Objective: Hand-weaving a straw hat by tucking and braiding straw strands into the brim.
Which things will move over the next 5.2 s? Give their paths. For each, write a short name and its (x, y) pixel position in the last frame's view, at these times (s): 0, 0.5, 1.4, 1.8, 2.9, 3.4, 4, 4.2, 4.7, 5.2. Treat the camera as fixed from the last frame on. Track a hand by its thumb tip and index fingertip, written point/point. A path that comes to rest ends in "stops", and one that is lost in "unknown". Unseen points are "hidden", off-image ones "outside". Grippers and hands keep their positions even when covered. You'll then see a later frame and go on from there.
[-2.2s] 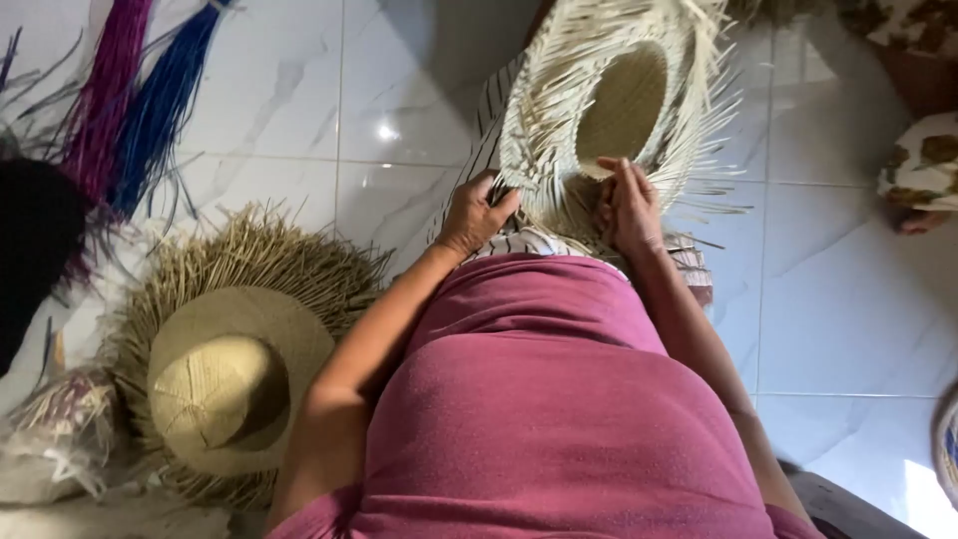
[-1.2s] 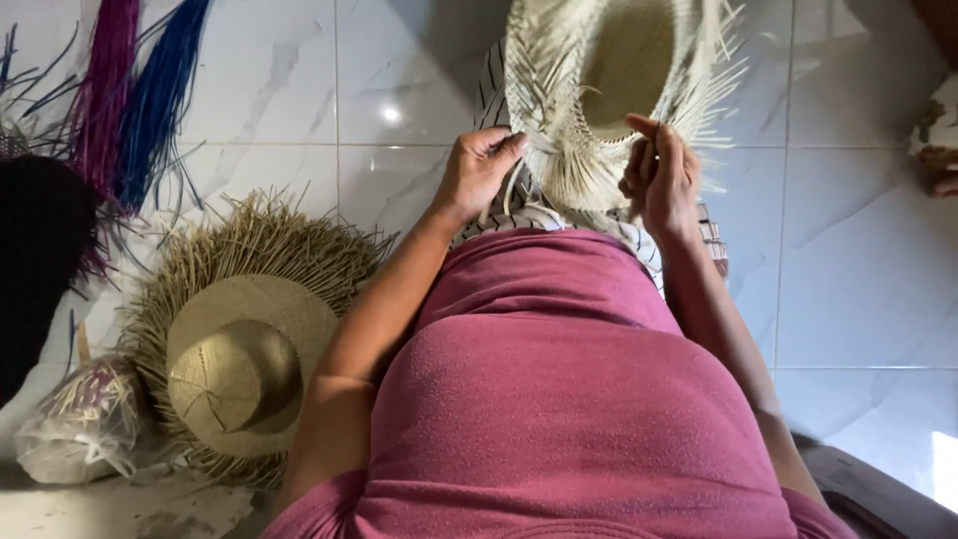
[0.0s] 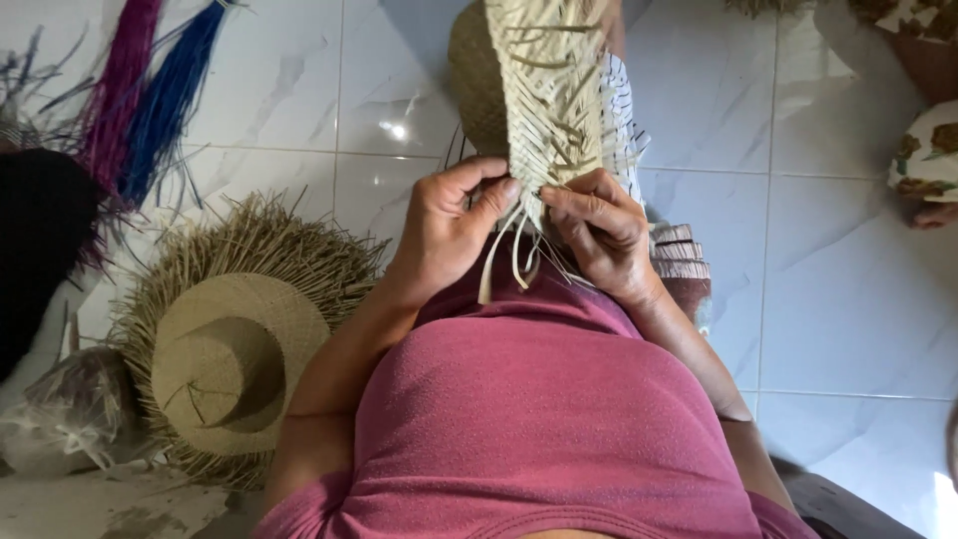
unfinished pale straw hat: (548, 102) (548, 110) (572, 108) (579, 99) (587, 99) (570, 96) (574, 99) (569, 101) (560, 109) (561, 109)
left hand: (517, 186)/(529, 174) (525, 181)/(529, 175) (541, 187)/(542, 194) (532, 195)/(529, 198) (519, 200)/(543, 186) (526, 208)/(549, 193) (505, 184)/(533, 183) (517, 190)/(532, 190) (506, 200)/(511, 195) (508, 195)/(512, 186)
right hand: (556, 207)/(544, 189) (561, 214)/(543, 195) (569, 218)/(559, 205) (558, 221)/(553, 210) (561, 215)/(557, 204) (557, 208)/(559, 205) (543, 204)/(545, 199) (544, 207)/(548, 203) (531, 214)/(533, 210) (537, 215)/(538, 209)

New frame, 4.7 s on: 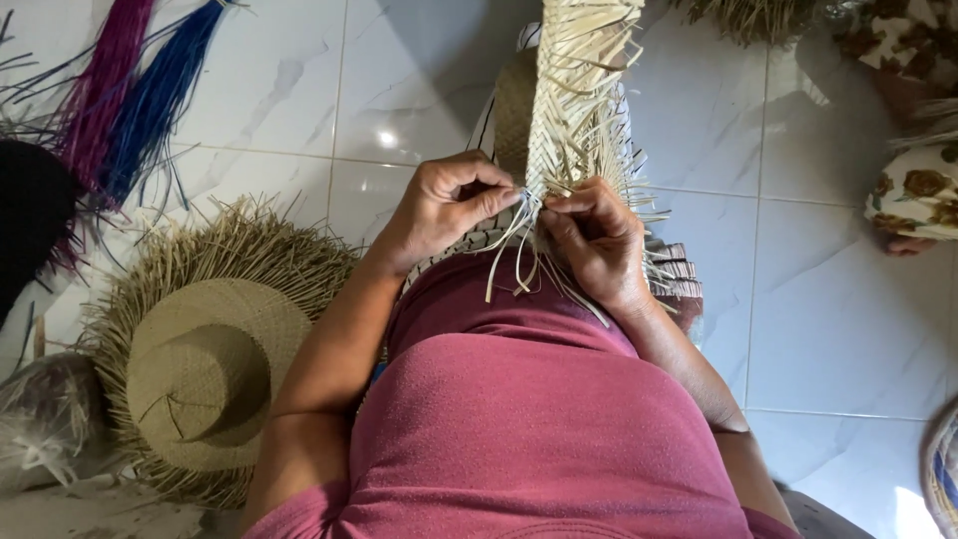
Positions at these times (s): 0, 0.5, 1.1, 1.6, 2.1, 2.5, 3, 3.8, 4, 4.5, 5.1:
unfinished pale straw hat: (572, 111) (573, 111) (587, 95) (580, 96) (576, 110) (576, 112) (582, 109) (579, 116) stops
left hand: (512, 197)/(517, 193) (514, 192)/(519, 184) (513, 171)/(508, 141) (548, 189)/(540, 190) (527, 177)/(523, 180) (518, 181)/(522, 175) (510, 196)/(527, 176) (537, 183)/(533, 178) (538, 191)/(534, 187) (526, 197)/(543, 184) (535, 201)/(552, 195)
right hand: (536, 213)/(538, 209) (542, 214)/(543, 208) (551, 206)/(548, 191) (555, 211)/(544, 190) (576, 236)/(556, 207) (587, 238)/(567, 210) (559, 218)/(546, 194) (564, 219)/(550, 202) (563, 218)/(551, 203) (570, 219)/(559, 206) (582, 218)/(575, 210)

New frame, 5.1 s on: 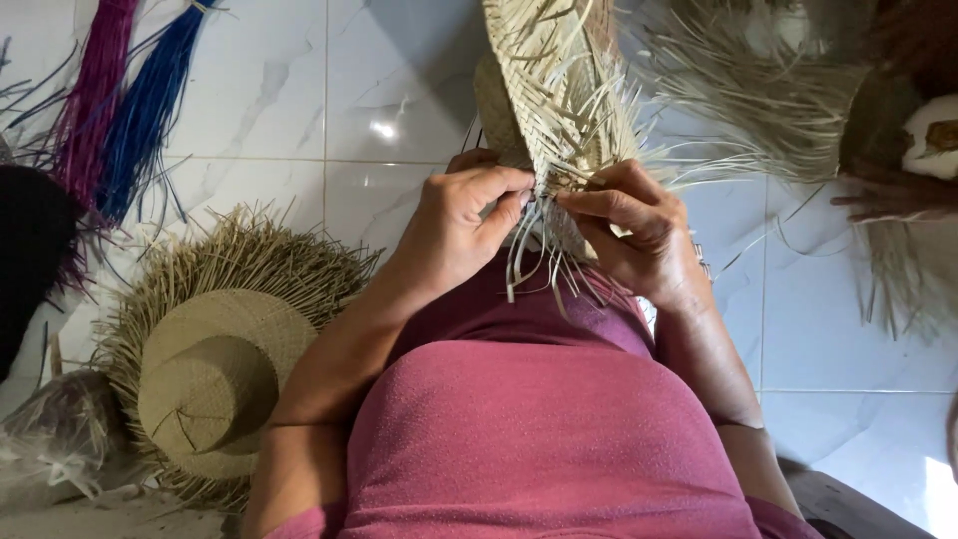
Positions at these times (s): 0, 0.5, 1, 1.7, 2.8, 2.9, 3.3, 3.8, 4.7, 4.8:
left hand: (521, 196)/(537, 189) (518, 190)/(533, 187) (522, 197)/(543, 188) (515, 187)/(531, 184) (523, 202)/(536, 205) (526, 211)/(533, 206) (518, 180)/(515, 171) (514, 183)/(514, 177) (530, 187)/(511, 181) (511, 183)/(506, 172)
right hand: (573, 209)/(564, 202) (558, 213)/(554, 200) (559, 211)/(564, 205) (550, 203)/(555, 197) (552, 198)/(557, 192) (553, 196)/(558, 188) (551, 197)/(553, 193) (549, 201)/(551, 195) (542, 206)/(539, 190) (544, 207)/(536, 192)

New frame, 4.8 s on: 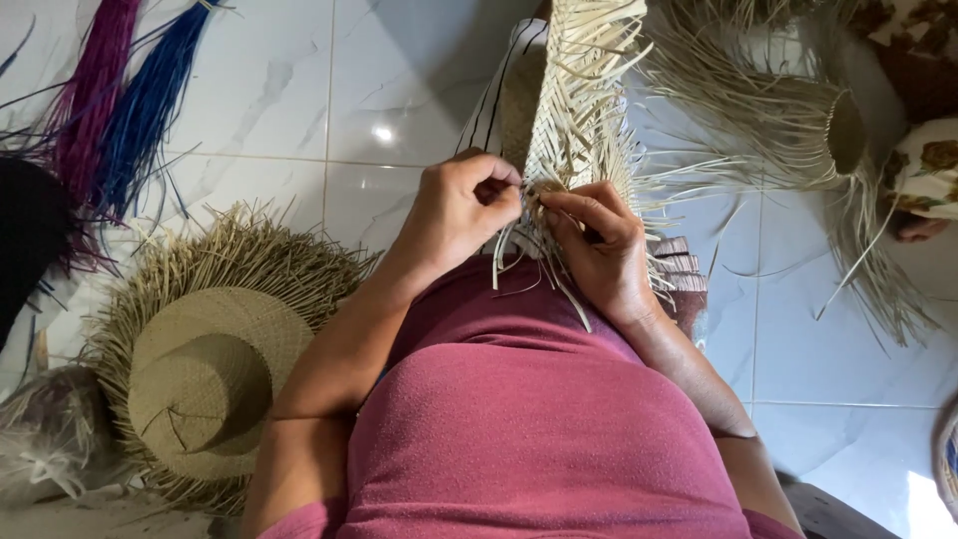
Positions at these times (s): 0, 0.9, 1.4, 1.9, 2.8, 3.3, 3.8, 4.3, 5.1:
unfinished pale straw hat: (581, 111) (556, 115) (598, 150) (587, 146) (596, 142) (587, 134) (596, 140) (591, 145) (601, 146)
left hand: (520, 189)/(515, 178) (446, 162)/(450, 169) (485, 181)/(483, 185) (499, 197)/(488, 190) (289, 212)/(209, 167) (506, 200)/(513, 188) (519, 201)/(523, 188) (531, 195)/(525, 185) (518, 206)/(537, 188)
right hand: (551, 214)/(544, 198) (646, 220)/(649, 181) (598, 231)/(604, 238) (598, 196)/(603, 195) (557, 242)/(543, 220) (556, 237)/(544, 218) (556, 236)/(544, 220) (558, 232)/(548, 218) (555, 225)/(549, 214)

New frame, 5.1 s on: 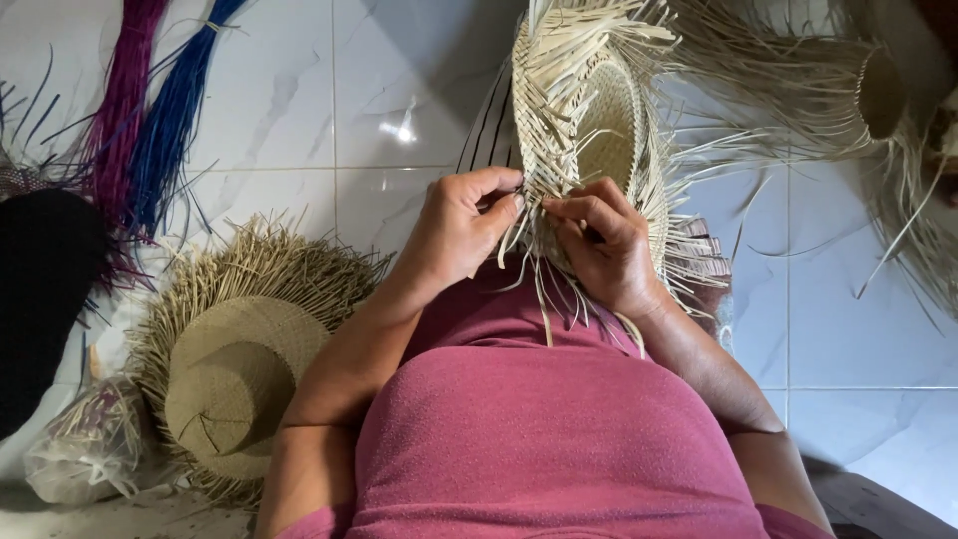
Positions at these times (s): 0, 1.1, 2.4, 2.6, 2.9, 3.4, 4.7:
left hand: (513, 201)/(531, 182) (501, 222)/(503, 223) (505, 203)/(497, 185) (500, 193)/(482, 180) (528, 195)/(527, 208) (512, 194)/(511, 208) (514, 210)/(512, 184)
right hand: (555, 217)/(547, 206) (545, 216)/(542, 203) (545, 217)/(536, 204) (550, 222)/(533, 201) (548, 225)/(531, 203) (591, 254)/(552, 222) (555, 231)/(537, 212)

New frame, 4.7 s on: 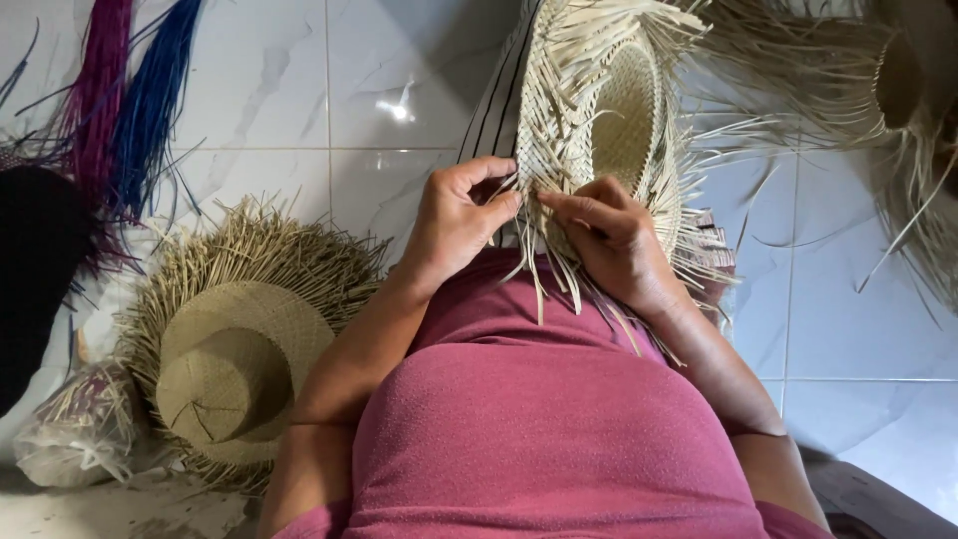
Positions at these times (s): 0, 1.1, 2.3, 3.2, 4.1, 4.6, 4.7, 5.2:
left hand: (521, 199)/(520, 171) (534, 179)/(526, 181) (499, 187)/(518, 172) (522, 189)/(521, 182) (514, 191)/(514, 183) (535, 179)/(525, 197) (509, 225)/(538, 178) (518, 173)/(518, 177)
right hand: (564, 220)/(545, 200) (561, 212)/(550, 196) (558, 204)/(560, 196) (554, 207)/(555, 201) (553, 206)/(542, 190) (546, 181)/(541, 163) (542, 183)/(537, 170) (532, 188)/(529, 173)

